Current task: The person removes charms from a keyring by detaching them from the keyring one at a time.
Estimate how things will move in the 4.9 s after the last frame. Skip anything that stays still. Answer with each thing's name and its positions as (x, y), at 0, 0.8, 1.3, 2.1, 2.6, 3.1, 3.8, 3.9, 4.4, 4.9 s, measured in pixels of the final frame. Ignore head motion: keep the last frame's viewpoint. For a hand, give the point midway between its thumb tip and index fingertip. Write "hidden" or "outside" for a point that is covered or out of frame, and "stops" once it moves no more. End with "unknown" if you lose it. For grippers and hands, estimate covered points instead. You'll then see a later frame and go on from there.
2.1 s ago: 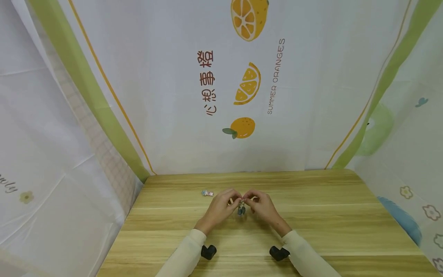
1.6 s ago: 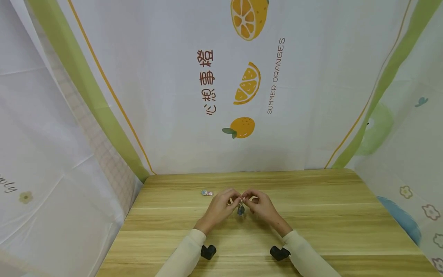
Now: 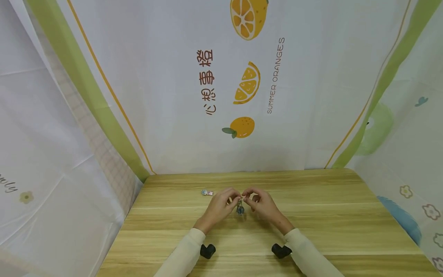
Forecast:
green charm with clasp: (242, 210) (243, 211) (249, 205) (255, 198) (264, 194) (271, 192) (282, 189) (283, 189) (289, 189) (294, 188)
right hand: (240, 198) (240, 201) (247, 194) (256, 189) (263, 186) (270, 182) (281, 180) (283, 180) (289, 180) (297, 179)

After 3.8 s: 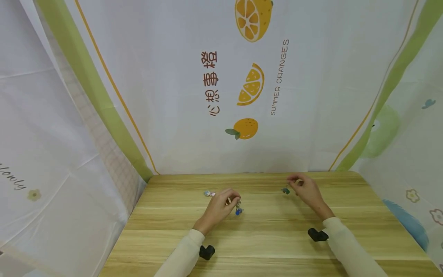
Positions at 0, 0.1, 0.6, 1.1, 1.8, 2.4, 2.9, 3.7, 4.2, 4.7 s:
green charm with clasp: (285, 191) (286, 191) (293, 192) (297, 190) stops
right hand: (285, 181) (286, 181) (292, 182) (300, 181) (308, 185) (313, 189) (310, 188) (273, 188) (251, 200) (239, 206)

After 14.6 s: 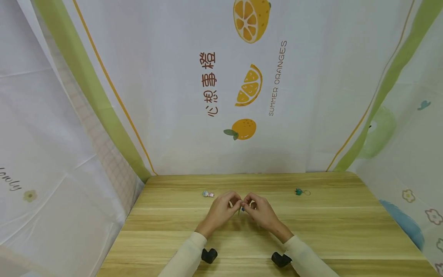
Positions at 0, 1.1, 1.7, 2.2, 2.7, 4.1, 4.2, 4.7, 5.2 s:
blue charm with clasp: (243, 209) (243, 208) (241, 209) (242, 208) (243, 206) (263, 204) (270, 206) (281, 202) (289, 198)
left hand: (239, 203) (237, 201) (238, 203) (238, 204) (236, 203) (233, 199) (233, 198) (231, 197) (228, 196)
right hand: (239, 206) (239, 206) (238, 206) (239, 207) (241, 205) (263, 196) (266, 195) (279, 192) (289, 189)

